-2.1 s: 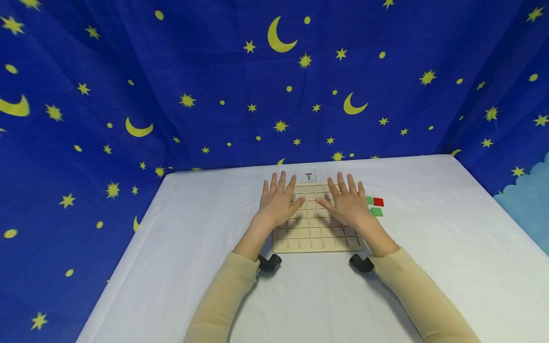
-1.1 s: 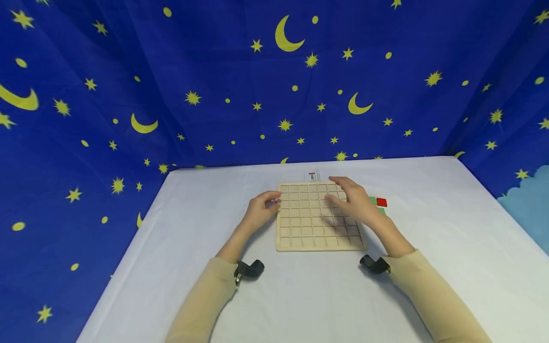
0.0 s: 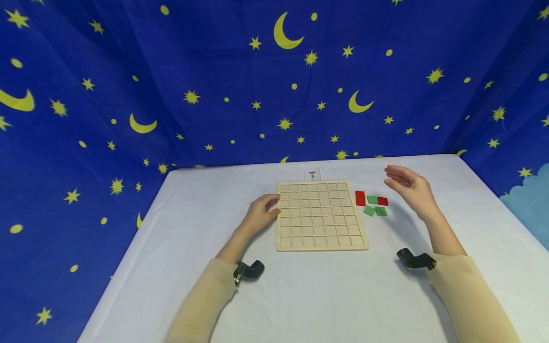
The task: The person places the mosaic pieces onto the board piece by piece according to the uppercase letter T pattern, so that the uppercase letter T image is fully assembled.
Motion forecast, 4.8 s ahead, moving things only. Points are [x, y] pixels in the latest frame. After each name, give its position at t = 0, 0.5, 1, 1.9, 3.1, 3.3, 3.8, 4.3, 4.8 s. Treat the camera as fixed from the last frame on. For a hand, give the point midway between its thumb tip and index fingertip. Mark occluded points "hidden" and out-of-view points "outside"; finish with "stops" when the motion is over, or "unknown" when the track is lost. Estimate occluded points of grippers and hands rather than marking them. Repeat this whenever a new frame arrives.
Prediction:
red square mosaic tile: [383, 201] [383, 201] [383, 201] [382, 201] [372, 176] [364, 174] [339, 172] [319, 170] [311, 176]
right hand: [385, 174] [390, 185] [388, 194] [386, 199] [373, 174] [366, 172] [340, 171] [321, 169] [311, 176]

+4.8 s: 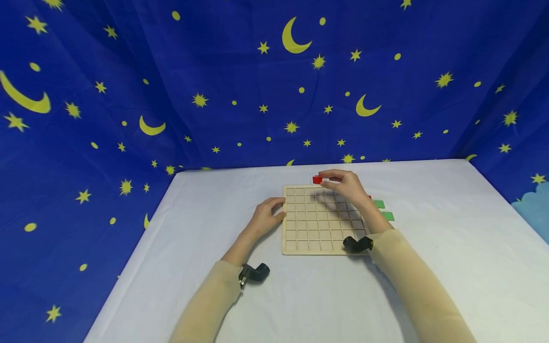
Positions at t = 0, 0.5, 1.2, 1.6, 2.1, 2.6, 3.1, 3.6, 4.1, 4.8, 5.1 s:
red square mosaic tile: [317, 179] [311, 187] [310, 196] stops
right hand: [318, 179] [312, 186] [311, 194] [310, 195] [310, 195] [310, 196] [310, 193] [314, 182] [335, 170] [367, 176] [373, 182]

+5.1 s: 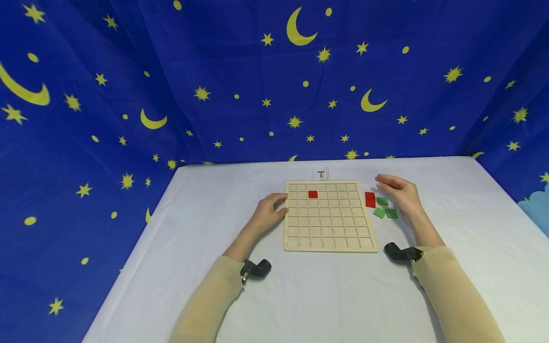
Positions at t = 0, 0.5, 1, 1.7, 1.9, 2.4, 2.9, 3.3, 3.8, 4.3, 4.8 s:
red square mosaic tile: [370, 195] [370, 195] [370, 195] [370, 195] [370, 195] [372, 193] [376, 183] [374, 173] [360, 172] [342, 172] [332, 179]
right hand: [377, 179] [373, 189] [372, 192] [373, 193] [374, 193] [374, 191] [379, 182] [377, 171] [364, 169] [344, 171] [334, 177]

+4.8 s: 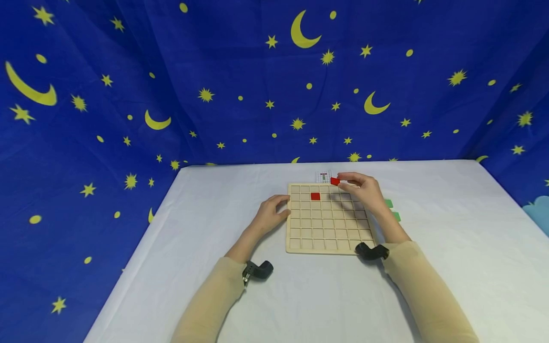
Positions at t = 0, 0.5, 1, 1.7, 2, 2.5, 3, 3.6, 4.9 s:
red square mosaic tile: [335, 181] [329, 186] [325, 191] [325, 196] stops
right hand: [337, 179] [331, 184] [327, 191] [326, 194] [325, 193] [332, 173] [363, 171] [380, 185] [374, 203]

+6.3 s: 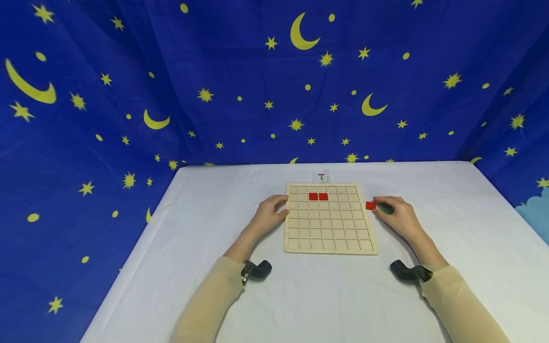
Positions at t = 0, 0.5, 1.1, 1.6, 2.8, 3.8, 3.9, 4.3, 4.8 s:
red square mosaic tile: [371, 206] [374, 199] [372, 182] [355, 179] [334, 185] [334, 195] stops
right hand: [373, 204] [376, 199] [373, 181] [357, 178] [336, 183] [335, 194] [335, 194] [334, 194] [335, 187]

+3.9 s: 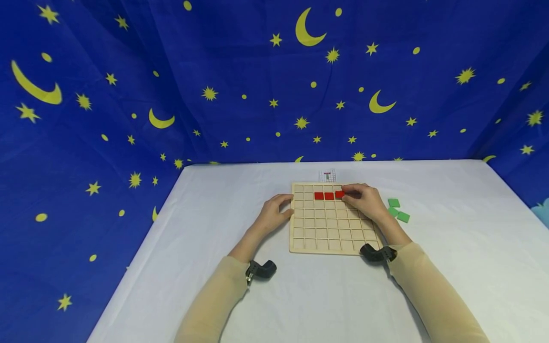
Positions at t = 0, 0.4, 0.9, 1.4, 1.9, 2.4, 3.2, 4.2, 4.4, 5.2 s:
green square mosaic tile: [394, 203] [394, 203] [394, 203] [394, 203] [394, 203] [394, 203] [394, 203] [394, 203] [394, 203] [400, 188]
right hand: [341, 193] [340, 194] [341, 186] [350, 172] [381, 172] [398, 180] [397, 195] [395, 201] [396, 201] [402, 186]

